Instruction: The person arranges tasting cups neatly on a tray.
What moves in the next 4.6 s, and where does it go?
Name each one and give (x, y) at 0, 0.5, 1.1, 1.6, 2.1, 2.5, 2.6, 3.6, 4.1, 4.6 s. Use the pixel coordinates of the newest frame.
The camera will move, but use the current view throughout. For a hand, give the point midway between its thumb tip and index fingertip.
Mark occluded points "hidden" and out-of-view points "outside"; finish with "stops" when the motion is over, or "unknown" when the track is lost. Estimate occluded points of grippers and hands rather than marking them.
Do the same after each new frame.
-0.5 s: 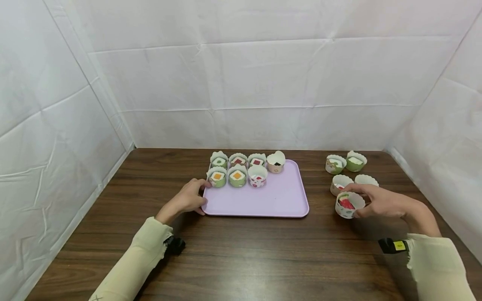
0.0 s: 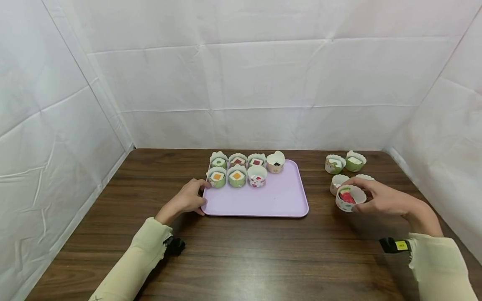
paper cup with red and yellow food: (349, 198) (350, 193) (351, 186) (352, 179) (345, 177) (340, 175) (337, 173) (300, 167) (287, 167) (283, 171)
right hand: (344, 197) (343, 191) (345, 185) (347, 179) (341, 176) (335, 173) (333, 172) (297, 167) (285, 167) (281, 171)

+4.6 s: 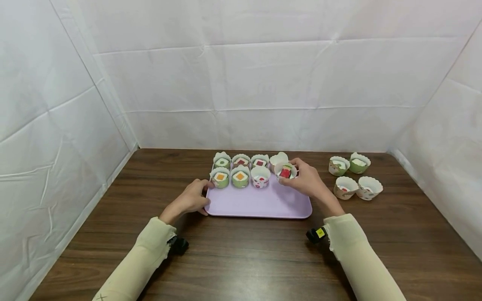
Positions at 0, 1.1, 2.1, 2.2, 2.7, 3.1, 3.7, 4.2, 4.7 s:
right hand: (284, 172) (282, 177) (283, 178) (283, 178) (284, 178) (286, 177) (296, 169) (306, 165) (330, 162)

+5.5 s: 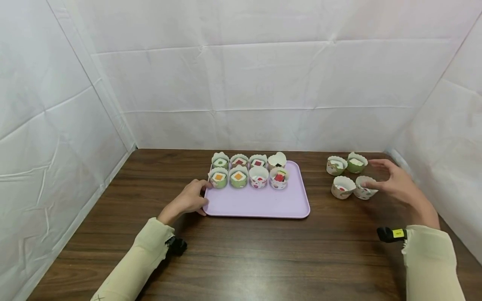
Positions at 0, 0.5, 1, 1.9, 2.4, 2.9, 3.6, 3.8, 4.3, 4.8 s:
white floral paper cup with red-centered food: (366, 188) (366, 188) (366, 188) (367, 187) (367, 186) (370, 185) (374, 183) (375, 182) (376, 177) (372, 172)
right hand: (362, 171) (361, 181) (360, 183) (361, 183) (363, 183) (367, 181) (370, 179) (371, 178) (371, 175) (365, 170)

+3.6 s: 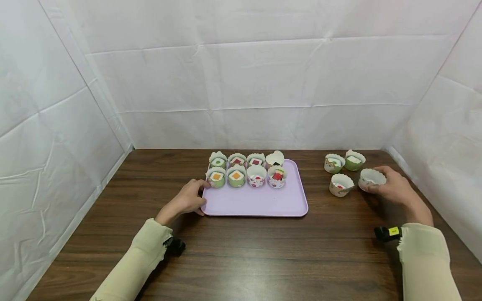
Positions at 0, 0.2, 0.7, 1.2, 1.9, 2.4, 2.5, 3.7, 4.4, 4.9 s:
white floral paper cup with red-centered food: (371, 181) (373, 180) (374, 175) (369, 170) (354, 169) (343, 170) (342, 171) (328, 175) (313, 180) (303, 183)
right hand: (368, 176) (369, 176) (368, 172) (363, 167) (347, 166) (337, 168) (336, 168) (322, 172) (308, 179) (299, 182)

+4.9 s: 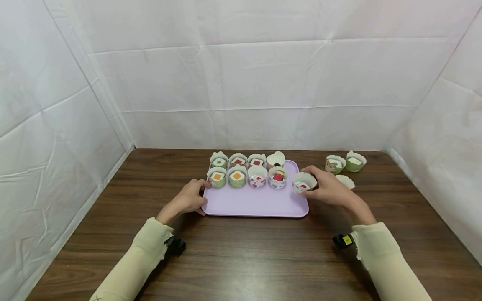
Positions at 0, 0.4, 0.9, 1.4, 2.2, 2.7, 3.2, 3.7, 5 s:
white floral paper cup with red-centered food: (304, 184) (293, 184) (276, 187) (251, 190) (222, 191) (215, 193) stops
right hand: (300, 183) (289, 184) (272, 186) (250, 190) (224, 189) (220, 189) (221, 190) (222, 191) (246, 186)

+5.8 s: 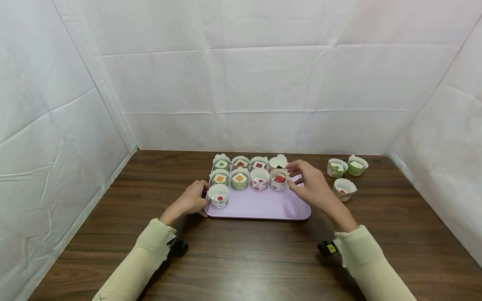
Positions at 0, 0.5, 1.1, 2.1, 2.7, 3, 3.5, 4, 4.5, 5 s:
right hand: (288, 174) (319, 165) (336, 171) (336, 182) (338, 184) (340, 185) (341, 185) (341, 183) (342, 181) (341, 178)

